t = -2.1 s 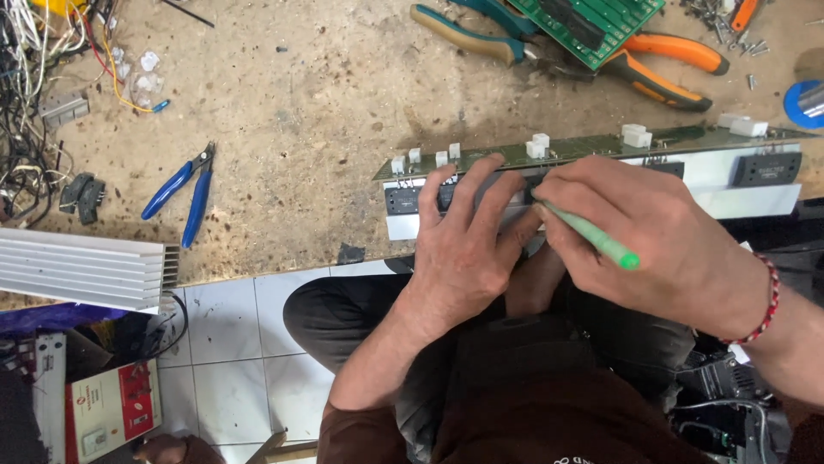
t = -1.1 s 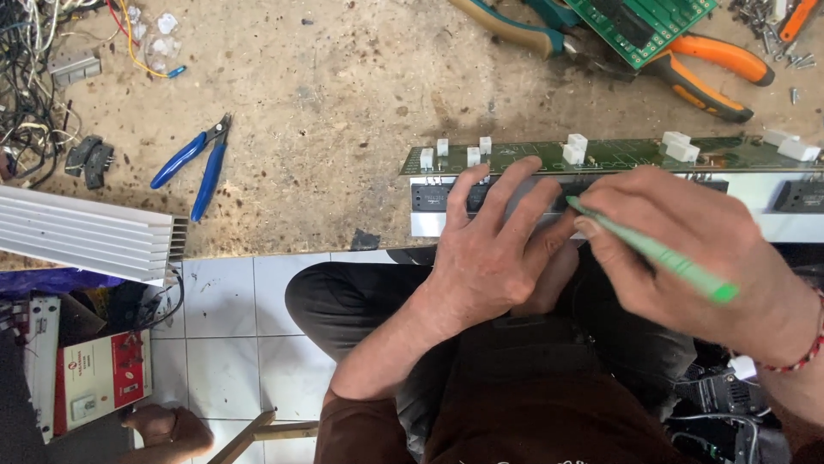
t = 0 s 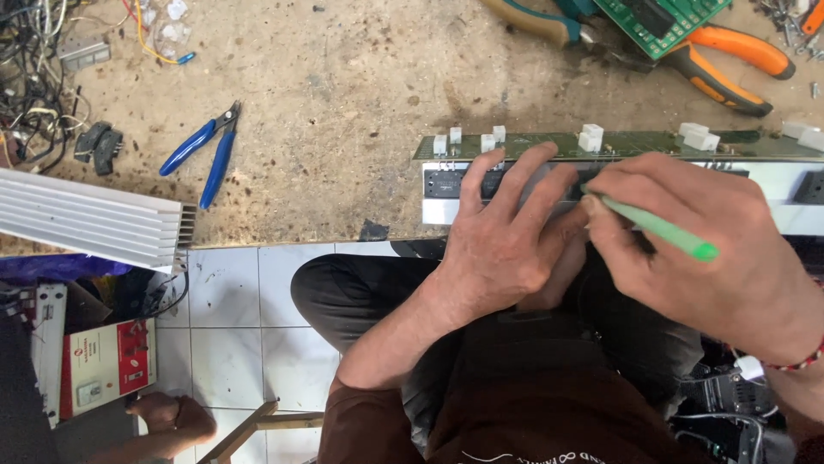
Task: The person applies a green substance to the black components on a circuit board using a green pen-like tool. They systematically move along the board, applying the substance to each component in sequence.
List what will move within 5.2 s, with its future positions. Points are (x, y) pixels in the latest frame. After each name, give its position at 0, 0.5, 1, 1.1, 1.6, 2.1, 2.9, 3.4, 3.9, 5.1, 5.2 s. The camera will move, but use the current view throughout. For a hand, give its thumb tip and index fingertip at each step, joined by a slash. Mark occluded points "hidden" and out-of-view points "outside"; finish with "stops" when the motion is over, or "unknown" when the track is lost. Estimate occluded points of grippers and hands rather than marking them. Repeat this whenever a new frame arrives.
green pen: (651, 223) (644, 228) (650, 224) (656, 224) (750, 175) (677, 199) (685, 193) (639, 223) (518, 280) (550, 257) (548, 255)
long green circuit board with black transistors: (640, 157) (641, 157) (639, 159) (640, 159) (641, 165) (649, 158) (637, 160) (628, 166) (617, 168) stops
left hand: (578, 220)/(583, 205) (584, 222)/(584, 205) (580, 221)/(584, 205) (578, 222)/(585, 204) (577, 213)/(594, 198) (578, 215)/(600, 203) (484, 234)/(480, 198) (457, 204)/(487, 196) (459, 207)/(486, 195) stops
right hand: (594, 201)/(598, 192) (593, 196)/(600, 193) (596, 199)/(600, 192) (597, 201)/(601, 191) (702, 156)/(697, 139) (649, 139)/(650, 129) (641, 142)/(648, 131) (549, 213)/(555, 197) (491, 231)/(508, 217) (505, 223)/(510, 209) (503, 223)/(508, 209)

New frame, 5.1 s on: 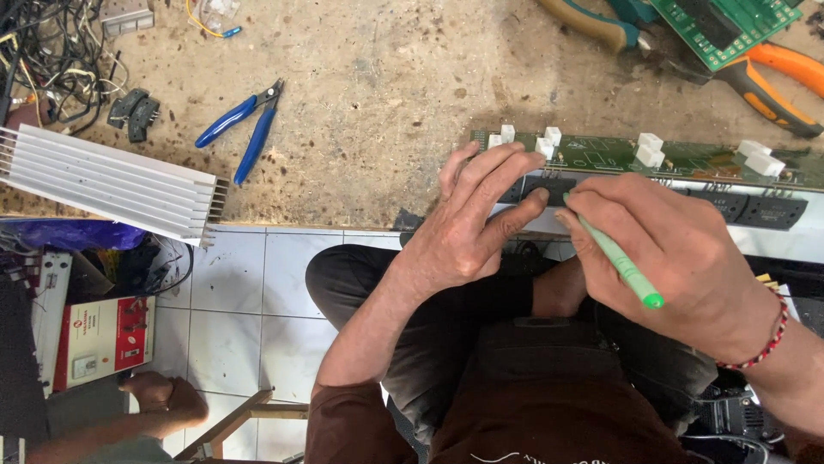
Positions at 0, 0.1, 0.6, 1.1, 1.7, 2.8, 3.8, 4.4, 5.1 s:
green pen: (614, 254) (612, 251) (617, 249) (713, 224) (660, 237) (579, 273) (706, 247) (634, 222) (597, 231)
long green circuit board with black transistors: (688, 170) (686, 170) (686, 168) (681, 169) (683, 168) (683, 170) (687, 166) (680, 167) (668, 171)
left hand: (508, 203)/(541, 194) (506, 203)/(541, 195) (515, 199)/(540, 193) (511, 197)/(537, 196) (516, 201)/(540, 194) (510, 199)/(541, 192) (525, 201)/(542, 194) (521, 204)/(535, 200) (519, 210)/(539, 197)
right hand: (566, 217)/(576, 203) (565, 216)/(574, 202) (565, 212)/(574, 201) (615, 199)/(615, 190) (575, 208)/(580, 195) (560, 217)/(566, 210) (615, 198)/(621, 189) (561, 217)/(554, 181) (537, 227)/(539, 191)

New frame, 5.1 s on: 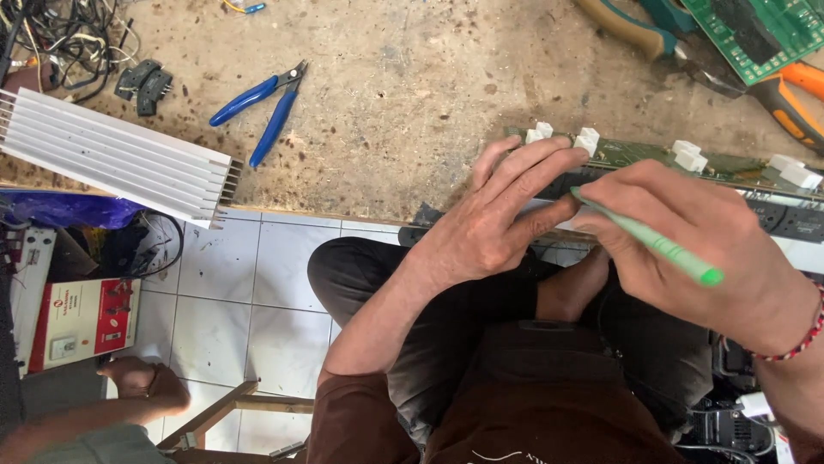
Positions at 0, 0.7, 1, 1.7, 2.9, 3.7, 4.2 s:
green pen: (646, 235) (609, 236) (614, 238) (607, 237) (613, 228) (735, 216) (740, 211)
long green circuit board with black transistors: (722, 178) (721, 170) (724, 171) (729, 172) (732, 168) (732, 174) (744, 172)
left hand: (558, 209)/(579, 197) (561, 210)/(576, 158) (563, 208)/(573, 155) (562, 207)/(576, 154) (564, 202)/(575, 160) (569, 205)/(583, 199) (539, 230)/(533, 193)
right hand: (580, 227)/(587, 191) (571, 213)/(584, 197) (570, 208)/(581, 196) (568, 200)/(585, 196) (573, 195)/(586, 192) (659, 192)/(653, 174) (664, 180)/(652, 170)

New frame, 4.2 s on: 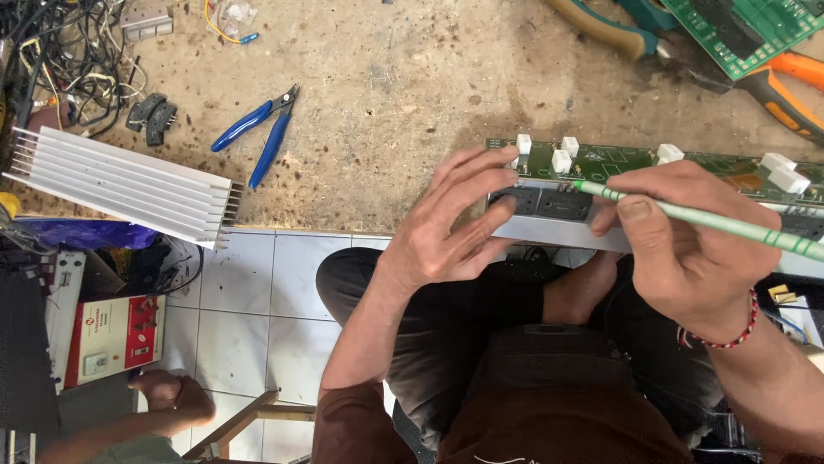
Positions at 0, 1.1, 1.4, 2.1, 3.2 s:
green pen: (706, 219) (582, 249) (548, 268) (568, 262) (550, 260)
long green circuit board with black transistors: (708, 180) (677, 191) (677, 189) (670, 183) (676, 178)
left hand: (518, 243)/(509, 207) (509, 219)/(505, 201) (505, 218)/(511, 199) (508, 211)/(508, 189) (511, 207)/(511, 189)
right hand: (630, 191)/(620, 181) (534, 228)/(535, 209) (523, 228)/(527, 217) (535, 218)/(529, 206) (534, 214)/(519, 201)

